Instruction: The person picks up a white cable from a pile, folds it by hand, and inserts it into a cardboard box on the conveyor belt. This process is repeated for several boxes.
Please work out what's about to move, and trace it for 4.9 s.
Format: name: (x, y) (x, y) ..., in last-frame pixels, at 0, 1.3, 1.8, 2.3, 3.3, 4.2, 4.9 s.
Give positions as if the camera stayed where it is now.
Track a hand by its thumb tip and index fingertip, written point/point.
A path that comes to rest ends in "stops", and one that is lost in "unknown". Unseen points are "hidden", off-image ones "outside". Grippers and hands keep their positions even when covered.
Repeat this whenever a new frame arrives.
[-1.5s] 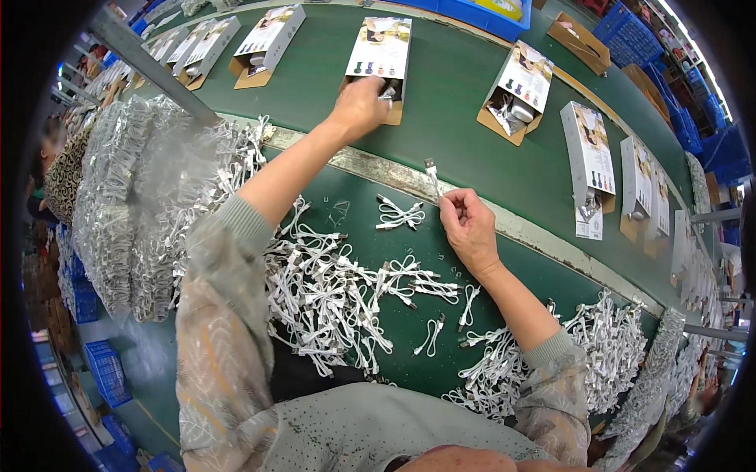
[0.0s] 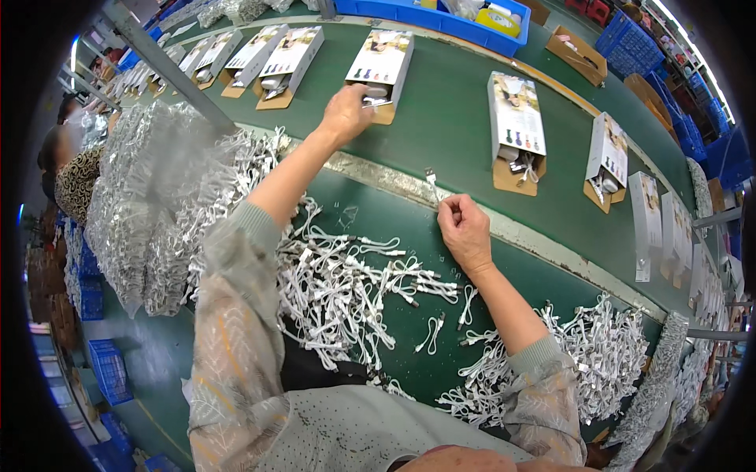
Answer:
white USB cable: (433, 186) (439, 177) (436, 173) (468, 136) hidden hidden hidden
bunch of white cables: hidden (298, 240) (345, 253) (343, 254) (343, 254) (343, 254) hidden
white USB cable: hidden hidden hidden (392, 170) (390, 134) (371, 125) hidden
white USB cable: hidden hidden hidden hidden hidden (417, 250) (424, 217)
left hand: (368, 113)/(363, 100) (323, 277)/(331, 262) (335, 254)/(328, 246) (345, 147)/(347, 151) (386, 148)/(374, 155) (359, 131)/(358, 137) (403, 201)/(418, 178)
right hand: (442, 207)/(447, 207) (448, 195)/(451, 196) (448, 188)/(448, 192) (461, 144)/(474, 139) (428, 234)/(432, 212) (426, 260)/(444, 250) (433, 216)/(431, 218)

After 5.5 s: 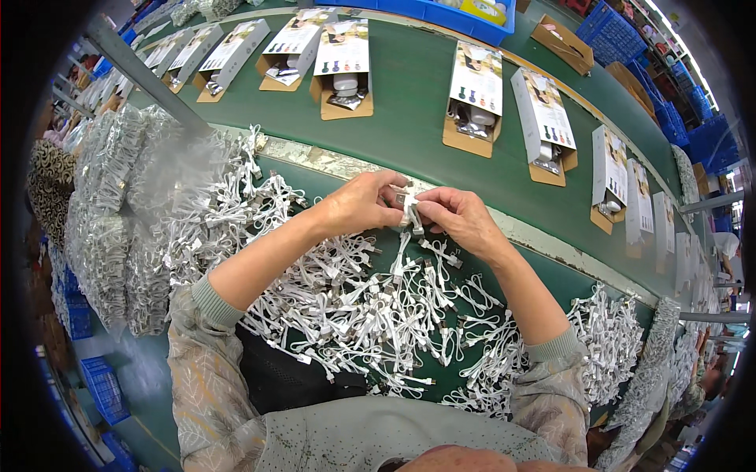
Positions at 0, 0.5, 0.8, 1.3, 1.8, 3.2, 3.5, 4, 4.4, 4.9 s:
white USB cable: (411, 209) (447, 144) (431, 115) hidden hidden hidden hidden hidden hidden hidden
white USB cable: (404, 219) (406, 216) (386, 195) (366, 88) hidden hidden hidden hidden hidden hidden
white USB cable: hidden hidden hidden hidden hidden (349, 102) (369, 100) hidden hidden hidden
white USB cable: hidden (436, 251) (436, 251) (436, 251) (436, 251) (439, 125) (471, 130) hidden hidden hidden
white USB cable: hidden hidden hidden hidden hidden (429, 252) (429, 252) (429, 252) (421, 251) (367, 141)
white USB cable: hidden hidden hidden hidden hidden hidden hidden hidden (441, 282) (434, 157)
left hand: (401, 217)/(404, 191) (387, 202)/(395, 196) (382, 202)/(375, 193) (370, 105)/(363, 110) (434, 216)/(429, 205) (343, 115)/(339, 120) (359, 111)/(354, 116) (422, 159)/(424, 144) (404, 252)/(406, 242) (363, 151)/(359, 152)
right hand: (423, 205)/(417, 206) (451, 160)/(442, 150) (432, 129)/(426, 126) (484, 119)/(481, 119) (488, 153)/(486, 180) (443, 132)/(449, 127) (476, 130)/(484, 127) (495, 160)/(489, 180) (443, 286)/(447, 278) (445, 174)/(440, 180)

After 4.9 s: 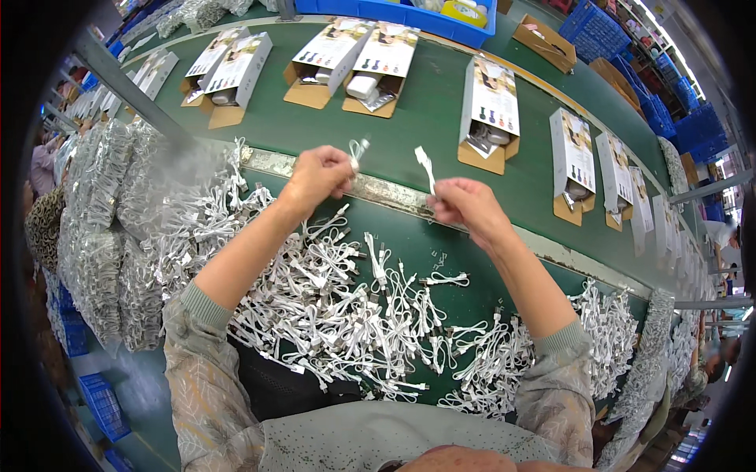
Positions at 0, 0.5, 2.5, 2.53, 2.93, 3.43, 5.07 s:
white USB cable: (357, 155) (348, 89) hidden hidden hidden hidden hidden
white USB cable: (425, 169) (440, 111) hidden hidden hidden hidden hidden
white USB cable: hidden hidden (350, 242) (350, 242) (353, 236) (388, 189) hidden
white USB cable: hidden hidden hidden hidden hidden (365, 243) (341, 246)
left hand: (353, 166)/(349, 167) (342, 99)/(334, 91) (330, 104)/(328, 106) (333, 100)/(332, 102) (334, 197)/(346, 186) (310, 212)/(308, 209) (299, 277)/(306, 254)
right hand: (436, 186)/(432, 192) (439, 105)/(437, 106) (426, 174)/(420, 199) (419, 185)/(417, 211) (373, 242)/(358, 229) (395, 214)/(399, 218) (361, 251)/(355, 242)

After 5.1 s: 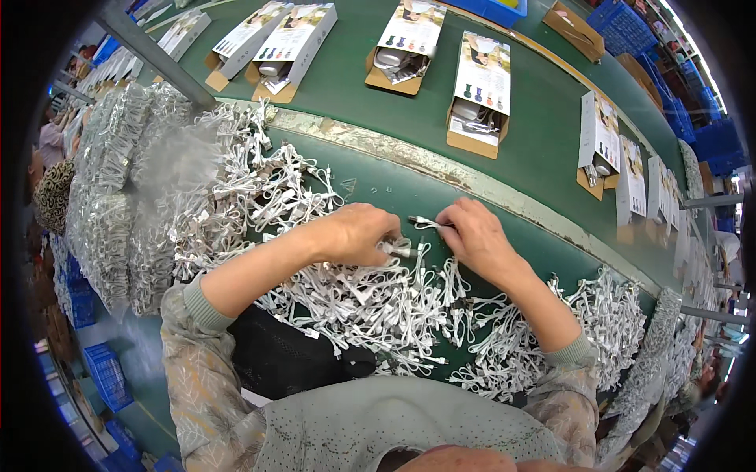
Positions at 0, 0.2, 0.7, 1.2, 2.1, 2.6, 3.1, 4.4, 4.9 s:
white USB cable: (428, 223) (441, 204) (386, 146) hidden hidden hidden hidden hidden hidden
white USB cable: (398, 248) (376, 194) (344, 184) (334, 184) (361, 83) hidden hidden hidden hidden
white USB cable: hidden (374, 224) (344, 214) (335, 215) (328, 172) (335, 201) (347, 261) (441, 205) (358, 110)
white USB cable: hidden hidden hidden hidden hidden hidden (430, 278) (497, 175) (428, 81)
left hand: (384, 254)/(390, 229) (370, 208)/(368, 199) (338, 197)/(337, 194) (324, 201)/(324, 196) (312, 179)/(324, 164) (312, 209)/(322, 194) (318, 268)/(322, 254) (420, 216)/(412, 212) (344, 127)/(340, 134)
right hand: (448, 230)/(443, 221) (450, 217)/(452, 217) (400, 169)/(396, 165) (375, 101)/(366, 112) (369, 109)/(367, 102) (344, 272)/(350, 229) (440, 289)/(441, 288) (500, 187)/(490, 182) (423, 85)/(426, 82)

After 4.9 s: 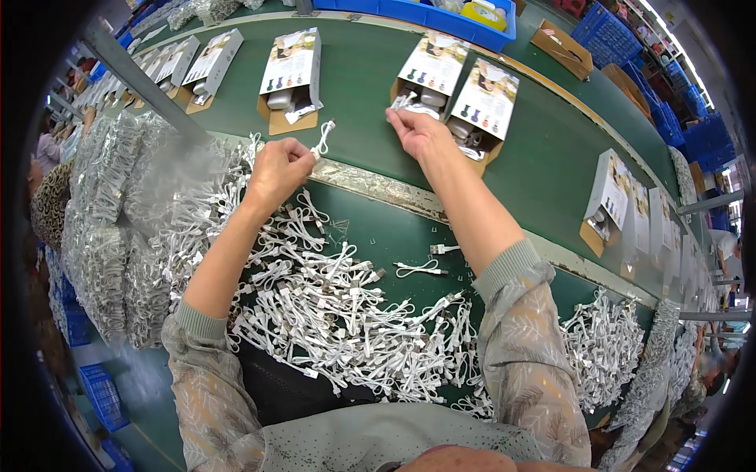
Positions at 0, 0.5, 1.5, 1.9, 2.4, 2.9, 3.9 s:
white USB cable: (323, 139) (351, 126) hidden hidden hidden hidden hidden
white USB cable: (444, 249) (444, 249) (477, 270) (496, 284) (465, 283) (472, 279) (379, 269)
white USB cable: (419, 269) (419, 269) (392, 248) (392, 238) (333, 134) hidden hidden
left hand: (307, 159)/(303, 167) (358, 133)/(349, 125) (424, 324)/(395, 312) (429, 352)/(403, 344) (323, 181)/(304, 184) (466, 323)/(464, 310) (275, 239)/(289, 224)
right hand: (396, 108)/(400, 105) (459, 148)/(449, 167) (500, 308)/(507, 304) (538, 345)/(544, 340) (480, 336)/(490, 335) (491, 325)/(502, 317) (393, 300)/(390, 284)

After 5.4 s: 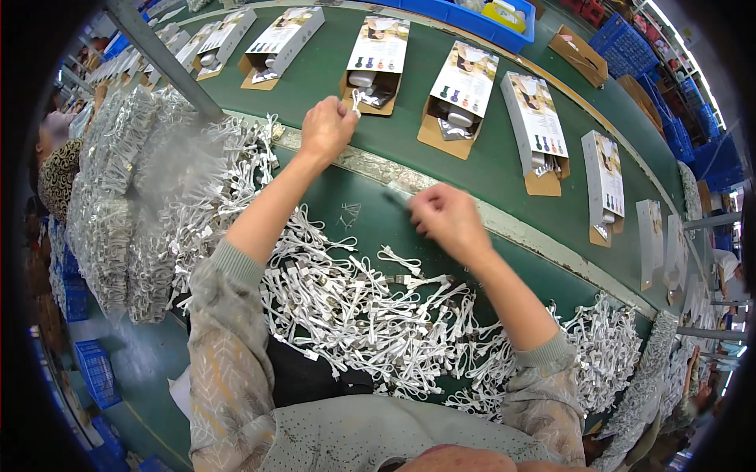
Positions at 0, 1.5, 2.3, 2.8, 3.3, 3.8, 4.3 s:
white USB cable: hidden (431, 175) (426, 114) hidden hidden hidden hidden
white USB cable: hidden (400, 225) (363, 164) (371, 87) hidden hidden hidden
white USB cable: hidden hidden hidden hidden (395, 203) (371, 141) (384, 121)
white USB cable: hidden hidden hidden hidden (314, 221) (304, 187) (311, 189)
left hand: (355, 117)/(346, 121) (377, 235)/(368, 228) (351, 177)/(345, 177) (369, 99)/(367, 90) (304, 217)/(314, 210) (294, 178)/(293, 177) (298, 180)/(299, 179)
right hand: (417, 203)/(421, 207) (441, 192)/(437, 201) (430, 122)/(434, 122) (341, 279)/(336, 252) (387, 199)/(400, 204) (374, 151)/(372, 136) (369, 158)/(371, 145)

